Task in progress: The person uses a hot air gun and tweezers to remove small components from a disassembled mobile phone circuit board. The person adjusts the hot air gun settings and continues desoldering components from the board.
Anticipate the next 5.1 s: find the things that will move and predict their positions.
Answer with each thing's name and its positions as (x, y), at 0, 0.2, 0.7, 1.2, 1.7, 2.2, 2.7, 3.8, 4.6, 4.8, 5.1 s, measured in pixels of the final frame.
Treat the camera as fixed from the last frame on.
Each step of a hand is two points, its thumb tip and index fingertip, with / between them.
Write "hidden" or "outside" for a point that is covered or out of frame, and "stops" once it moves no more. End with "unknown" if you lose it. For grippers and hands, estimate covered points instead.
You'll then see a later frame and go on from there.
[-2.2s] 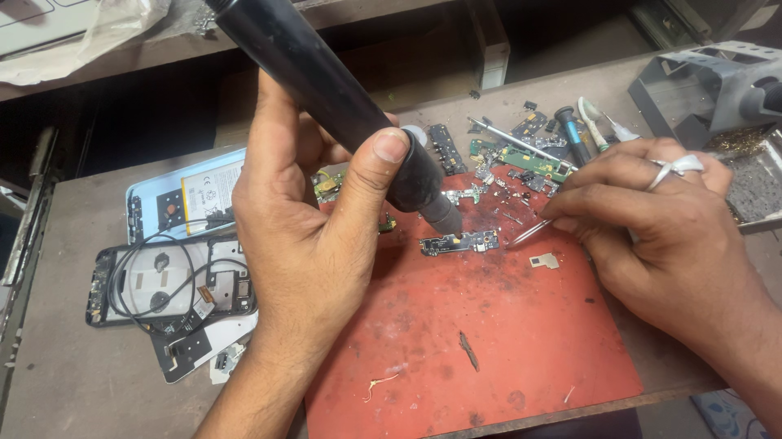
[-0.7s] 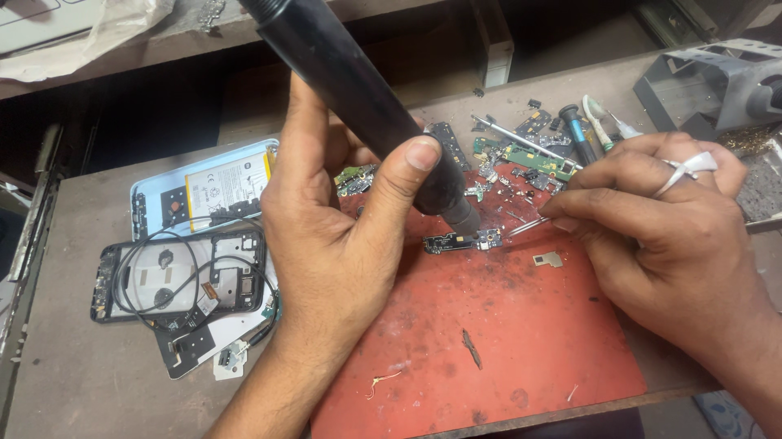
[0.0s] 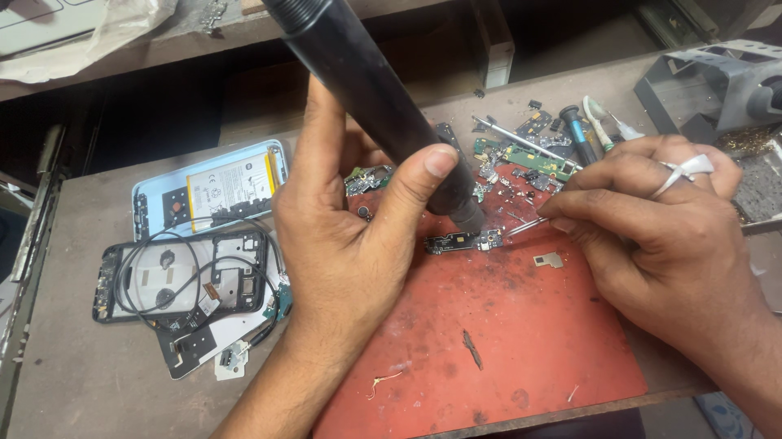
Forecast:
black hot air gun: (379, 105) (389, 106) (380, 107) (395, 112) (392, 119) (394, 115) (383, 116) (392, 117) stops
left hand: (440, 154)/(327, 43) (458, 151)/(347, 27) (446, 147)/(330, 25) (454, 146)/(342, 26) (445, 145)/(329, 29) (444, 143)/(331, 35) (431, 142)/(320, 39) (447, 141)/(329, 30) (445, 137)/(329, 23) (430, 152)/(322, 48) (439, 145)/(325, 37)
right hand: (580, 225)/(554, 216) (574, 226)/(554, 214) (574, 226)/(554, 215) (574, 222)/(556, 214) (561, 221)/(557, 213) (566, 221)/(558, 215) (572, 223)/(556, 216) stops

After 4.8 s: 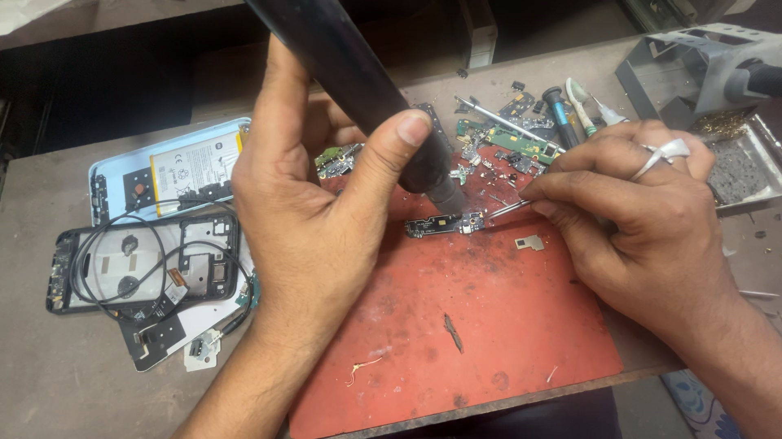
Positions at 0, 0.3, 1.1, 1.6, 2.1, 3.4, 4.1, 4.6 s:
metal tweezers: (514, 206) (514, 207) (513, 208) (509, 200) (502, 205) stops
left hand: (407, 128)/(291, 14) (416, 121)/(294, 1) (411, 126)/(290, 10) (416, 120)/outside (412, 109)/outside (410, 115)/(281, 8) (412, 113)/(287, 6) (410, 116)/(290, 11)
right hand: (549, 207)/(538, 198) (551, 207)/(537, 198) (553, 208)/(535, 200) (549, 202)/(532, 190) (530, 212)/(523, 196) (537, 215)/(524, 199) stops

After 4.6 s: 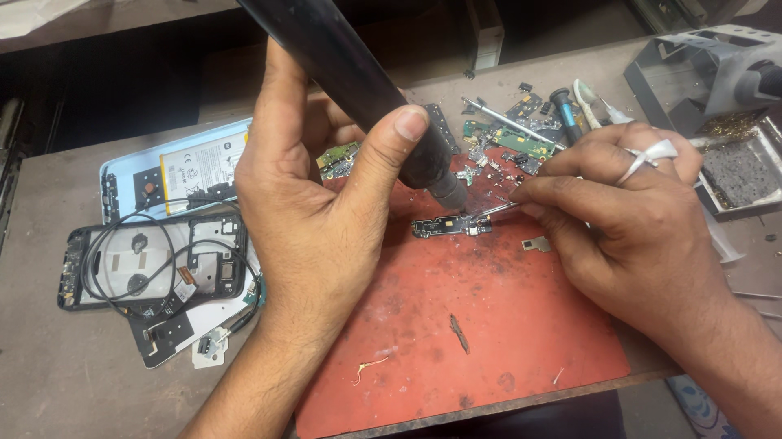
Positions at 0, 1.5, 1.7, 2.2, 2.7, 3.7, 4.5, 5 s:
black hot air gun: (362, 88) (358, 88) (360, 88) (362, 88) (361, 87) (361, 87) (370, 92) (340, 84)
left hand: (415, 116)/(298, 13) (403, 123)/(294, 21) (415, 112)/(297, 3) (417, 115)/(300, 4) (407, 117)/(301, 12) (405, 126)/(297, 22) (418, 134)/(306, 25) (395, 108)/(272, 2)

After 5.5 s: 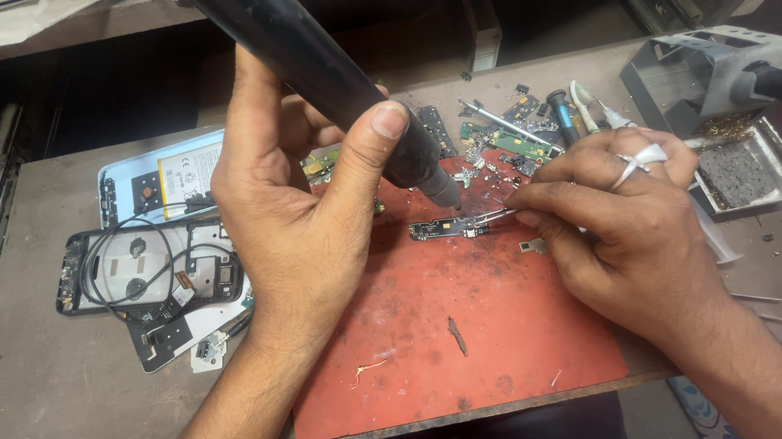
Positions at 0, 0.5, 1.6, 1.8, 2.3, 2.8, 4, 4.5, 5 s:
black hot air gun: (336, 88) (336, 89) (336, 92) (337, 90) (336, 91) (336, 91) (338, 91) (344, 94) (350, 97)
left hand: (390, 109)/(265, 16) (388, 112)/(267, 16) (392, 117)/(275, 7) (392, 117)/(275, 11) (392, 117)/(275, 7) (392, 117)/(272, 18) (392, 115)/outside (395, 120)/(279, 10) (399, 126)/(283, 14)

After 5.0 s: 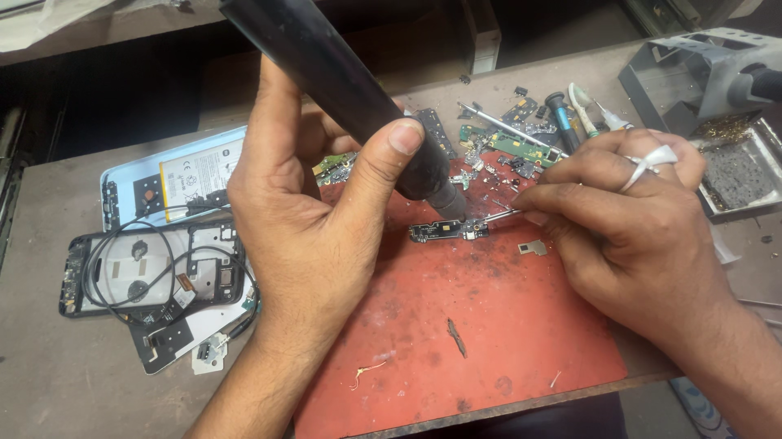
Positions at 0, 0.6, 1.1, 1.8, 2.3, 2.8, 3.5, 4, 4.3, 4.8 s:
black hot air gun: (353, 100) (360, 102) (368, 106) (365, 104) (367, 106) (360, 102) (359, 104) (364, 106) (364, 106) (345, 98)
left hand: (402, 129)/(287, 17) (418, 130)/(294, 6) (431, 129)/(307, 1) (424, 128)/(299, 12) (426, 135)/(304, 11) (420, 128)/(298, 5) (408, 146)/(292, 37) (416, 138)/(300, 24) (412, 143)/(294, 33) (399, 124)/(277, 27)

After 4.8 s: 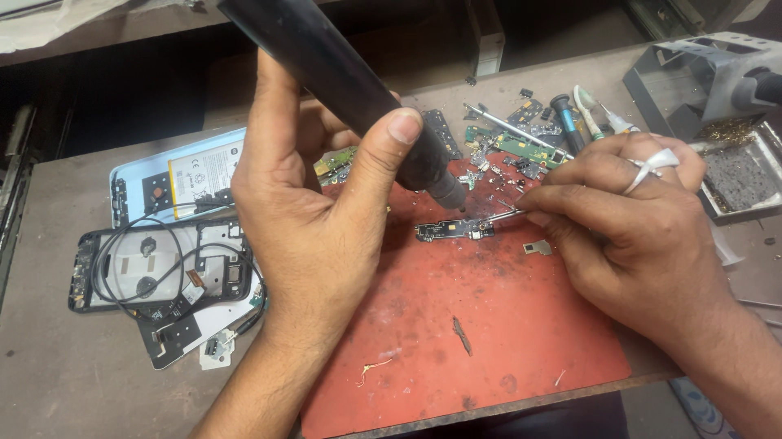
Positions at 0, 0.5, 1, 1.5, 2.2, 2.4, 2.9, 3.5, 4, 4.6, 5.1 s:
left hand: (405, 121)/(286, 25) (407, 123)/(289, 14) (409, 125)/(294, 15) (405, 120)/(290, 10) (409, 125)/(295, 20) (409, 122)/(297, 26) (409, 122)/(296, 13) (411, 121)/(298, 10) (407, 132)/(295, 25) (407, 129)/(300, 22) (413, 119)/(300, 7)

